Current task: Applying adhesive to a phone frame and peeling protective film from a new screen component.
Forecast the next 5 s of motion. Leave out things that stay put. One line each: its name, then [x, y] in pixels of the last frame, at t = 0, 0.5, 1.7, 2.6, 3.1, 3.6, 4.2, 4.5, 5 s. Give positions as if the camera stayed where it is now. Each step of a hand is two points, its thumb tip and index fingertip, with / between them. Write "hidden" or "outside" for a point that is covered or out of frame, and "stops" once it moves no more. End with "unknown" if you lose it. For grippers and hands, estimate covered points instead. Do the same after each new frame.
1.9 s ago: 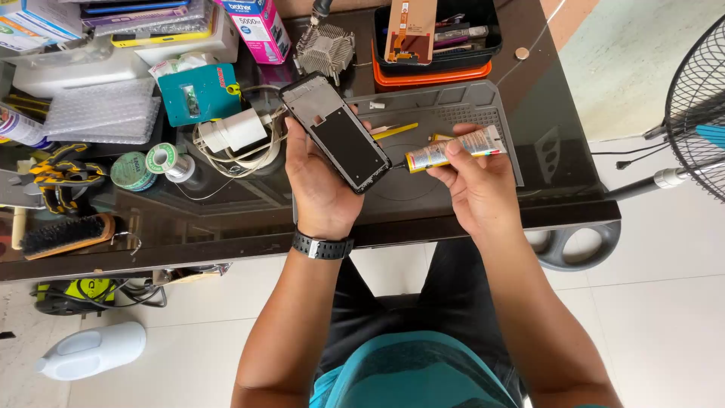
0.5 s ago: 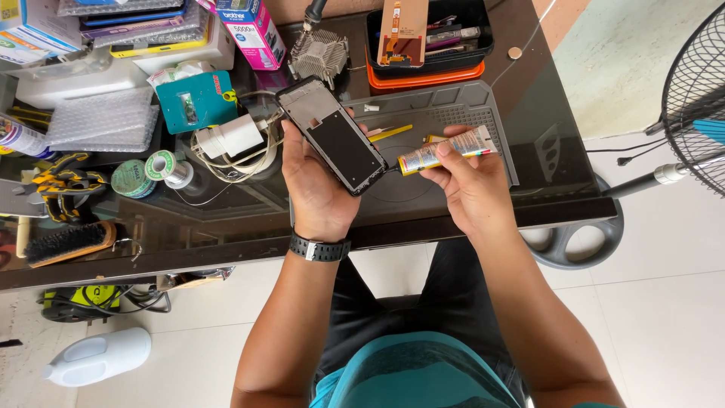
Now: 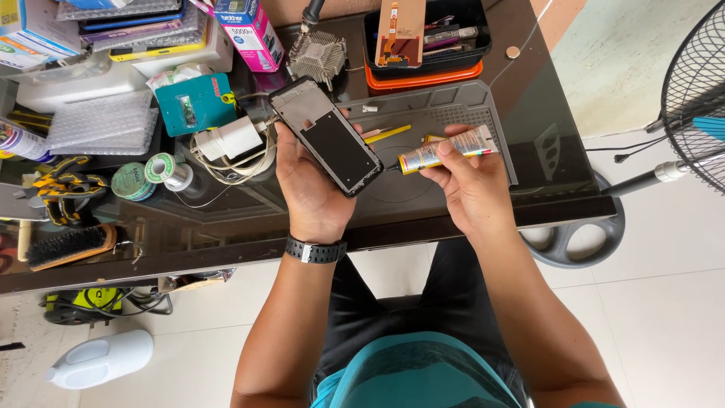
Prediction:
black and silver phone frame: [326, 137] [326, 133] [326, 133] [324, 135] [339, 138] [340, 128] [331, 128] [359, 131] [351, 142]
adhesive tube with black nozzle: [446, 151] [444, 151] [444, 153] [445, 150] [498, 98] [442, 149] [437, 127] [456, 95] [439, 136]
left hand: [277, 122]/[324, 114] [276, 121]/[327, 109] [277, 118]/[329, 109] [273, 124]/[329, 110] [295, 135]/[332, 104] [299, 128]/[328, 101] [300, 134]/[312, 122] [304, 145]/[329, 115] [295, 140]/[331, 110]
right hand: [442, 146]/[449, 131] [441, 147]/[449, 131] [438, 150]/[447, 132] [440, 148]/[449, 130] [522, 100]/[497, 98] [457, 166]/[433, 153] [453, 150]/[436, 133] [475, 117]/[469, 106] [454, 129]/[450, 118]

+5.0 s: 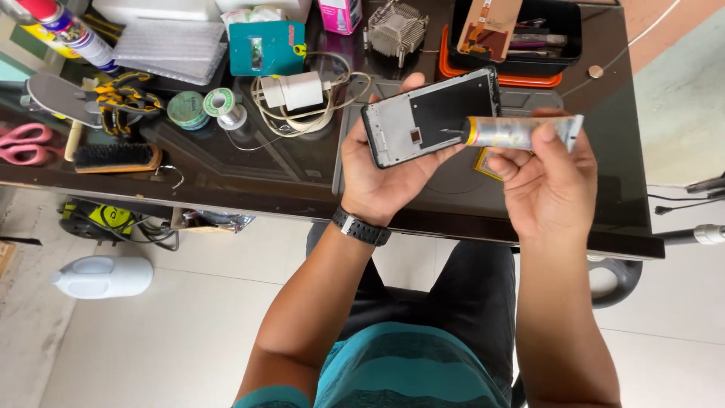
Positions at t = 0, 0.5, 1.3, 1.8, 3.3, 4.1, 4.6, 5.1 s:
adhesive tube with black nozzle: [521, 133] [473, 141] [474, 145] [468, 145] [475, 145] [477, 142] [483, 140] [487, 139]
right hand: [543, 128]/[536, 117] [482, 131]/[502, 108] [481, 135]/[501, 113] [474, 135]/[494, 113] [480, 136]/[502, 113] [484, 133]/[505, 110] [496, 132]/[518, 105] [502, 132]/[523, 104]

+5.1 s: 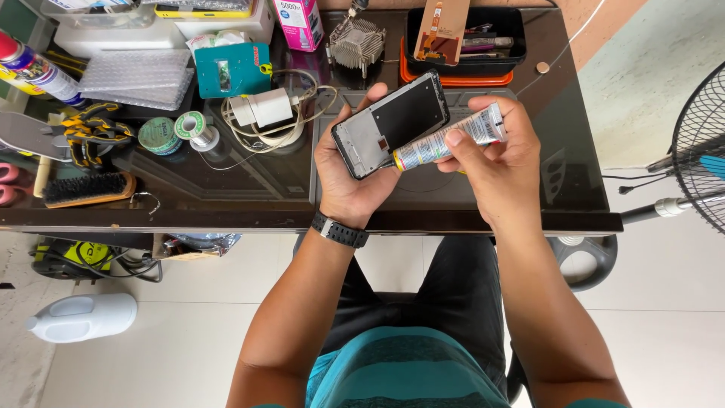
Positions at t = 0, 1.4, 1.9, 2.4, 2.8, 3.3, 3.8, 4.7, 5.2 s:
adhesive tube with black nozzle: [447, 138] [444, 140] [447, 139] [452, 136] [458, 135] [460, 134] [461, 131] [466, 129] [467, 129]
right hand: [459, 131]/[476, 104] [456, 135]/[473, 107] [458, 131]/[475, 104] [464, 129]/[481, 102] [468, 127]/[486, 101] [469, 126]/[488, 100] [470, 125]/[488, 99] [475, 124]/[494, 97] [475, 125]/[495, 97]

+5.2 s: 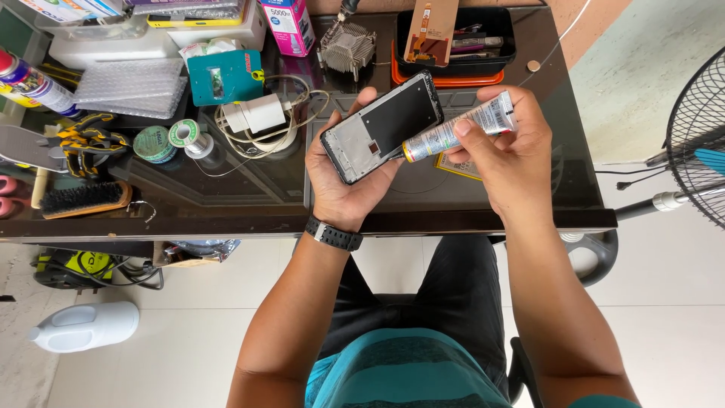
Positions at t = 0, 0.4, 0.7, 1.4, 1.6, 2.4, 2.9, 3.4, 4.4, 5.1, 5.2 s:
adhesive tube with black nozzle: [457, 130] [459, 130] [460, 129] [460, 128] [461, 127] [464, 125] [462, 124] [465, 123] [473, 119] stops
right hand: [464, 126]/[483, 98] [465, 123]/[484, 97] [467, 123]/[486, 97] [467, 124]/[485, 98] [469, 123]/[488, 96] [471, 120]/[490, 93] [470, 118]/[488, 93] [472, 118]/[491, 92] [480, 114]/[500, 89] stops

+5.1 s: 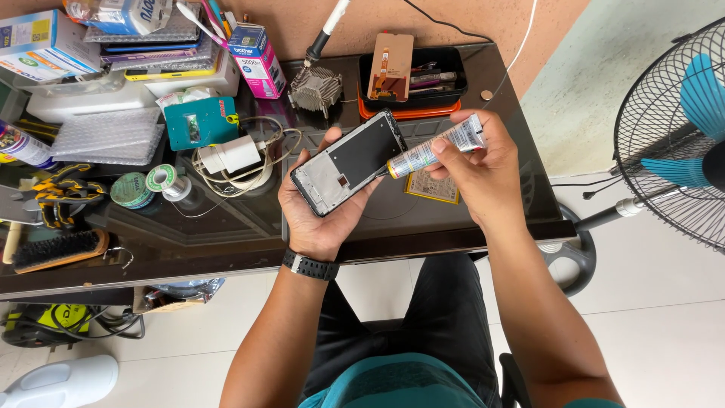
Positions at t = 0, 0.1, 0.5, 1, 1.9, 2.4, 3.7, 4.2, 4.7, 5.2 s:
adhesive tube with black nozzle: [435, 148] [436, 149] [436, 149] [434, 149] [440, 147] [439, 147] [447, 143] stops
right hand: [439, 145]/[454, 121] [440, 144]/[456, 121] [441, 145]/[456, 121] [438, 146]/[453, 121] [444, 141]/[460, 118] [443, 142]/[458, 118] [451, 138]/[466, 115] stops

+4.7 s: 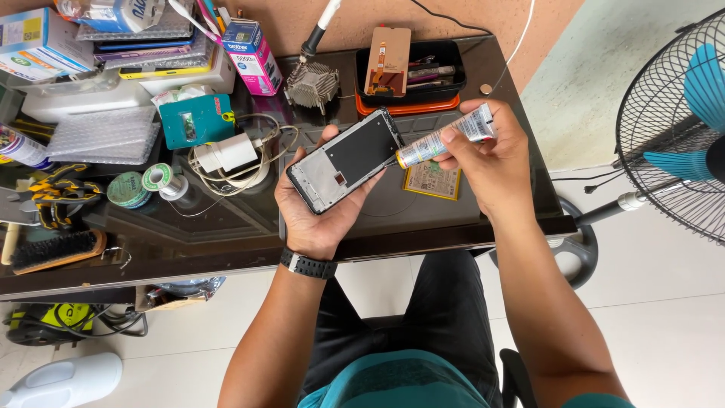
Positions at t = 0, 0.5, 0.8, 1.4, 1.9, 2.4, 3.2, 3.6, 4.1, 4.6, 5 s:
adhesive tube with black nozzle: [444, 138] [447, 136] [449, 137] [454, 133] [454, 134] [453, 135] [456, 134] [460, 132] [460, 132] stops
right hand: [448, 133]/[463, 109] [451, 132]/[465, 109] [452, 132]/[467, 108] [458, 127]/[473, 106] [457, 126]/[473, 104] [458, 128]/[473, 107] [462, 128]/[476, 106] [465, 125]/[480, 102] [467, 123]/[481, 101] stops

